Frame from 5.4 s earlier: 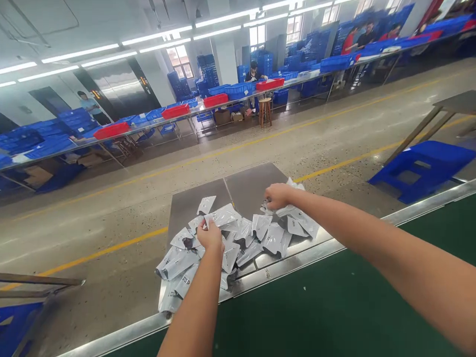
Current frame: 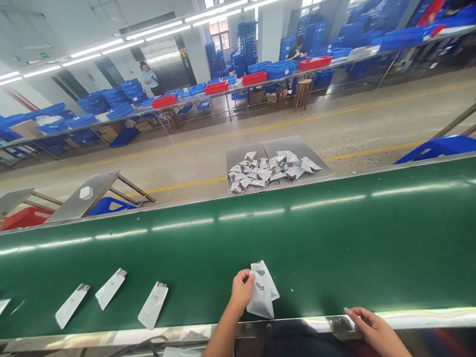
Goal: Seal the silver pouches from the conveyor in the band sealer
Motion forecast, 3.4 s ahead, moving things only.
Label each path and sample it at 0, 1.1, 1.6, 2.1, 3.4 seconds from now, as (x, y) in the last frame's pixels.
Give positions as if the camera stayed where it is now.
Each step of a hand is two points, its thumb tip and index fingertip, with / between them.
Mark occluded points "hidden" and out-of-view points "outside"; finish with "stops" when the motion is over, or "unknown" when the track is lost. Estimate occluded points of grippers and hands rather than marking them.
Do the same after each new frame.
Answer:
silver pouch: (268, 279) (265, 230) (263, 174) hidden hidden
silver pouch: (260, 297) hidden hidden (263, 284) outside
right hand: (345, 306)/(350, 322) (264, 225)/(265, 228) (253, 178)/(252, 180) (269, 274)/(267, 283) outside

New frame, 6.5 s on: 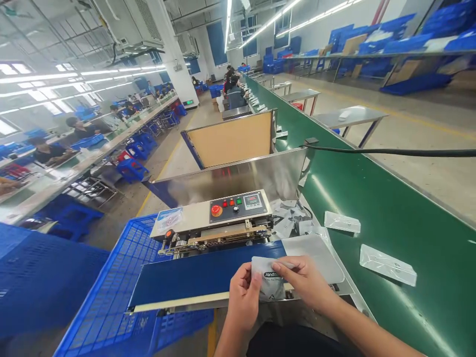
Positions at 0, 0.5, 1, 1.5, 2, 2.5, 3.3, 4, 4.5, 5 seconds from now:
silver pouch: (268, 278) (305, 276) (321, 282) (321, 286) (328, 303) (336, 308) outside outside outside outside
silver pouch: hidden hidden hidden hidden hidden hidden (390, 275) (390, 275) (400, 293) (399, 318)
left hand: (259, 269)/(265, 272) (303, 276)/(299, 282) (322, 287)/(323, 295) (319, 285)/(327, 290) (326, 296)/(333, 305) (333, 293)/(326, 311) outside outside outside/(459, 323) (471, 341)/(454, 330)
right hand: (271, 264)/(278, 282) (316, 270)/(304, 269) (338, 284)/(326, 273) (345, 289)/(328, 278) (342, 319)/(342, 322) (357, 320)/(363, 327) outside unknown

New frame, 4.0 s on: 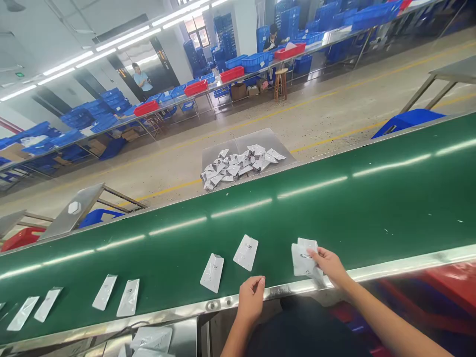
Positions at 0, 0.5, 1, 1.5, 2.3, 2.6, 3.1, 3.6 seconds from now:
silver pouch: (303, 261) (297, 264) (274, 258) (269, 255) (244, 253) (245, 248) hidden hidden
silver pouch: (212, 273) (219, 269) (235, 273) (236, 260) (234, 236) (229, 234) (241, 236) (254, 235)
silver pouch: (246, 252) (246, 252) (263, 250) (263, 247) (243, 244) (245, 243) (253, 254) (263, 244)
silver pouch: (309, 247) (307, 276) (290, 269) (286, 263) hidden hidden hidden hidden
left hand: (264, 277)/(267, 280) (226, 261)/(223, 257) (231, 257)/(230, 255) (225, 257)/(231, 256) (223, 240)/(230, 238) (212, 232)/(219, 230) (228, 230)/(235, 233) (245, 254)/(246, 250)
right hand: (305, 250)/(305, 254) (292, 253)/(292, 248) (270, 244)/(273, 242) (264, 242)/(267, 245) (242, 248)/(238, 247) (247, 247)/(243, 249) (243, 242)/(247, 249) (253, 227)/(254, 232)

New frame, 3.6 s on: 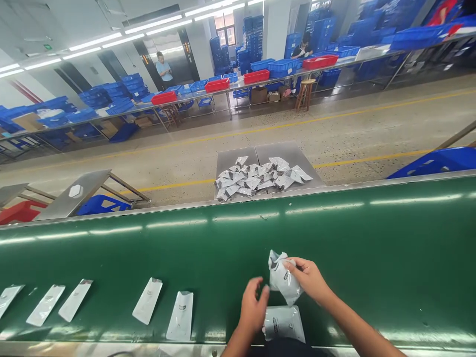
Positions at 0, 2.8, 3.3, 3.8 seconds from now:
silver pouch: (148, 300) hidden (204, 303) (223, 305)
silver pouch: (181, 316) (181, 316) (181, 316) (251, 327)
right hand: (284, 262)/(281, 265) (245, 173)/(246, 172) (282, 275)/(283, 276) (249, 316)/(253, 325)

